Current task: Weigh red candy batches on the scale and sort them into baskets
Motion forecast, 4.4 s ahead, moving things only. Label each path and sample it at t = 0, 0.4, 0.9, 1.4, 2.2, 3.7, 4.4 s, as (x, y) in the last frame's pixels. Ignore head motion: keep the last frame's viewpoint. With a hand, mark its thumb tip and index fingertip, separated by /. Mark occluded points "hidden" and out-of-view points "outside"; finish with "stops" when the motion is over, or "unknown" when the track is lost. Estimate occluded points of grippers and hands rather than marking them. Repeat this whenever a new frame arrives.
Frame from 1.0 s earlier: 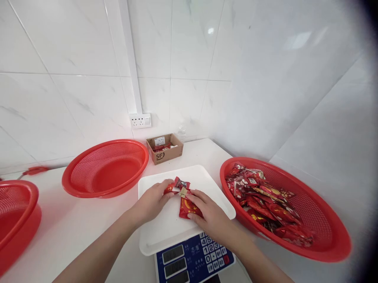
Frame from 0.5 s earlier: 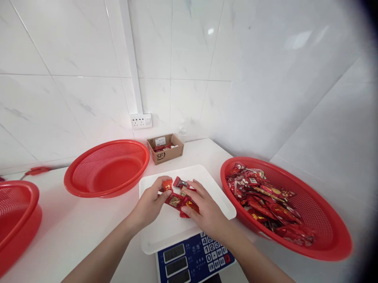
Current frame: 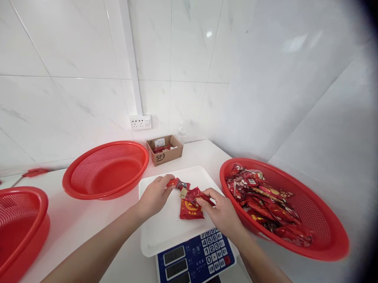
left hand: (173, 184)/(175, 181) (179, 187)/(182, 188) (177, 200)/(181, 191) (184, 193)/(180, 183) (181, 181)/(189, 189) (180, 195)/(178, 180) (179, 193)/(177, 189)
right hand: (197, 197)/(197, 200) (189, 208)/(185, 204) (202, 198)/(199, 196) (189, 196)/(186, 193) (193, 188)/(190, 186) (200, 182)/(198, 180) (195, 182)/(193, 181)

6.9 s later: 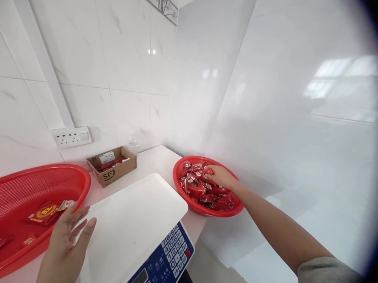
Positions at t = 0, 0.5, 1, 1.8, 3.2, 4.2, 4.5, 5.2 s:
bunch of red candy packets with white labels: hidden (137, 201) (128, 232) (125, 232) (129, 226) (134, 227) stops
right hand: (206, 174)/(203, 172) (136, 211)/(134, 203) (134, 213)/(128, 206) (143, 219)/(135, 211) (199, 200)/(196, 191) (198, 193)/(199, 196) (201, 185)/(202, 189) (202, 188)/(201, 187)

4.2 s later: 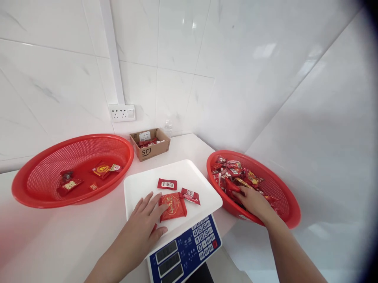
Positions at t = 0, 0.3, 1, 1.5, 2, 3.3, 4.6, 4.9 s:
bunch of red candy packets with white labels: (173, 203) (173, 203) (173, 203) (173, 203) (173, 203) (169, 205) (165, 208) (164, 208)
left hand: (162, 225)/(168, 207) (165, 227)/(168, 209) (164, 220)/(165, 212) (164, 220)/(166, 212) (164, 221)/(169, 213) (157, 231)/(160, 196) (148, 218)/(156, 212) (147, 217)/(155, 214)
right hand: (234, 190)/(234, 194) (240, 183)/(240, 188) (240, 187)/(237, 185) (239, 193)/(235, 184) (243, 177)/(238, 170) (179, 193)/(170, 180) (177, 200)/(173, 185) (164, 196)/(161, 184)

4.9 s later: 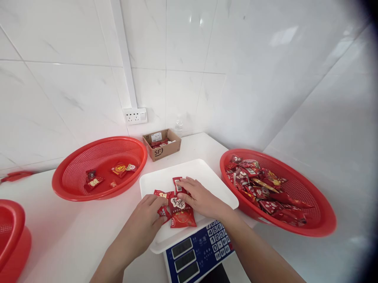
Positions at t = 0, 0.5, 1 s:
small red candy packet: hidden (171, 212) (222, 219)
left hand: (162, 213)/(170, 211) (171, 215)/(174, 209) (189, 223)/(185, 199)
right hand: (177, 194)/(174, 183) (181, 219)/(176, 201) (217, 222)/(210, 228)

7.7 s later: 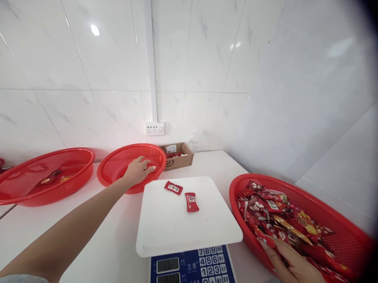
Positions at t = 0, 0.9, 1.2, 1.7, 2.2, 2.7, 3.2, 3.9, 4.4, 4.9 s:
bunch of red candy packets with white labels: (142, 168) (123, 179) stops
small red candy packet: (265, 239) (264, 239) (265, 240) (262, 238) (252, 225) (148, 207) (148, 207) (148, 207) (148, 207) hidden
bunch of red candy packets with black and gold wrappers: hidden hidden hidden hidden hidden hidden (264, 230) (181, 208) (181, 211) (174, 205)
left hand: (156, 166)/(153, 164) (202, 211)/(200, 207) (190, 201)/(191, 201) (144, 169)/(137, 159) (146, 176)/(141, 162) (143, 181)/(142, 165) (156, 191)/(156, 173) (171, 209)/(174, 190) (174, 215)/(180, 202) (171, 209)/(177, 201)
right hand: (263, 245)/(258, 238) (262, 245)/(257, 235) (263, 246)/(258, 236) (262, 244)/(257, 236) (254, 230)/(254, 236) (196, 210)/(193, 205) (256, 219)/(259, 219) (182, 207)/(181, 198) (181, 201)/(181, 198) (173, 213)/(173, 204)

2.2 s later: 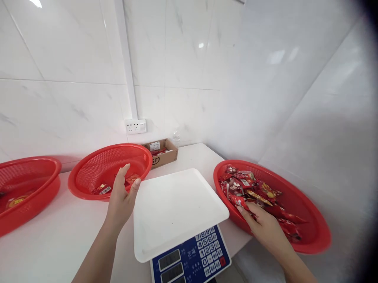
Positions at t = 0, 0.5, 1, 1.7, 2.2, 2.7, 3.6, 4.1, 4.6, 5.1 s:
small red candy packet: (239, 203) (144, 210) (144, 210) (144, 210) (144, 210) hidden hidden hidden hidden hidden
bunch of red candy packets with black and gold wrappers: hidden hidden (244, 204) (178, 203) (179, 206) (171, 202) (168, 208) (169, 213) (171, 208) (169, 206)
left hand: (137, 178)/(128, 164) (135, 184)/(129, 168) (150, 191)/(146, 173) (169, 206)/(168, 187) (173, 211)/(176, 197) (169, 206)/(174, 197) (166, 215)/(165, 186) (169, 213)/(170, 195) (168, 209)/(169, 201) (168, 205)/(167, 200)
right hand: (238, 206)/(238, 211) (191, 201)/(187, 197) (237, 197)/(239, 197) (181, 201)/(177, 193) (178, 196)/(176, 194) (172, 210)/(170, 201) (181, 205)/(179, 192) (176, 210)/(176, 212) (173, 212)/(165, 206) (172, 210)/(165, 200)

